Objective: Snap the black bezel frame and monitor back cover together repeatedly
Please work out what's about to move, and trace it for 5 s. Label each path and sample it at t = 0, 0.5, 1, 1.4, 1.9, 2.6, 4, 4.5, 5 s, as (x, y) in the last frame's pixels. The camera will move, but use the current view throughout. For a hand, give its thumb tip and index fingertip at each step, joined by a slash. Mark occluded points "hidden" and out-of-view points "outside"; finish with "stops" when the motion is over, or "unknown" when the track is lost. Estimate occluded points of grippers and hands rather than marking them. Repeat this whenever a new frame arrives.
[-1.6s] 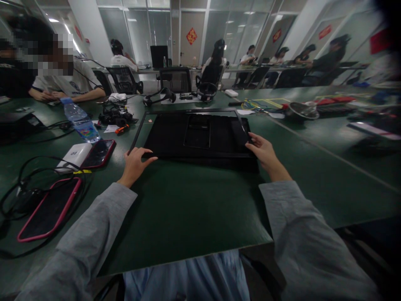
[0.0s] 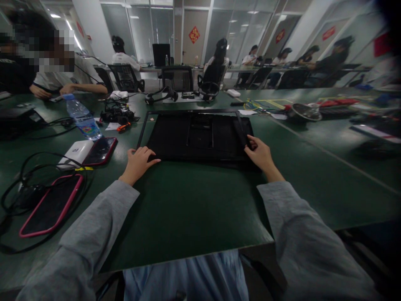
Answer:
left hand: (159, 160)/(154, 156) (161, 163)/(155, 160) (161, 161)/(155, 161) (151, 152)/(147, 145) (142, 152)/(137, 145) (139, 150)/(138, 146) stops

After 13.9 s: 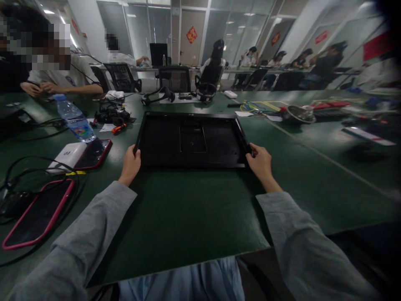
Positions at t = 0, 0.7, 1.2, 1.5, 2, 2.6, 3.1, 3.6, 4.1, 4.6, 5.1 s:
black monitor bezel frame: (192, 139) (186, 141) (186, 142) (187, 142) (187, 142) (187, 144) (187, 142) (185, 141) (188, 143) (184, 143) (180, 143)
black monitor back cover: (193, 141) (187, 143) (186, 143) (186, 143) (187, 142) (187, 145) (186, 143) (185, 142) (188, 143) (185, 143) (179, 145)
left hand: (138, 150)/(138, 145) (131, 156)/(129, 151) (134, 153)/(128, 145) (171, 156)/(173, 142) (176, 161)/(179, 152) (176, 161)/(179, 153) (177, 165)/(178, 157) (178, 163)/(180, 147) (174, 167)/(178, 154) (177, 162)/(178, 153) (182, 168)/(186, 161)
right hand: (248, 154)/(248, 144) (243, 153)/(243, 143) (245, 147)/(249, 139) (199, 154)/(201, 135) (210, 142)/(219, 127) (191, 122)/(204, 114) (134, 135)/(145, 122) (141, 171)/(142, 165) (159, 174)/(153, 162) (230, 150)/(246, 140) (226, 153)/(232, 145)

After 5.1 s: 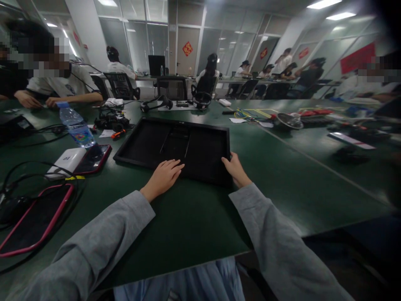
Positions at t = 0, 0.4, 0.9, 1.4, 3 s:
black monitor bezel frame: (178, 148) (178, 147) (207, 143) (263, 141) hidden
black monitor back cover: (178, 149) (178, 148) (207, 143) (262, 142) (271, 142)
right hand: (222, 157)/(228, 149) (223, 153)/(229, 143) (249, 155)/(254, 146) (295, 167)/(318, 163) unknown

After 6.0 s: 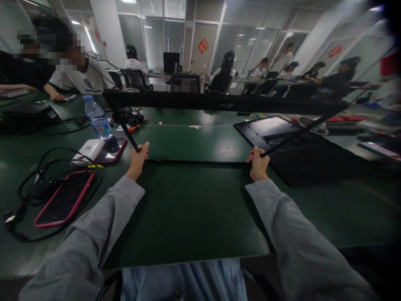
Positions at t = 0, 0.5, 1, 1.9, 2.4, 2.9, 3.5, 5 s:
black monitor bezel frame: (208, 134) (205, 130) (202, 128) (206, 128) stops

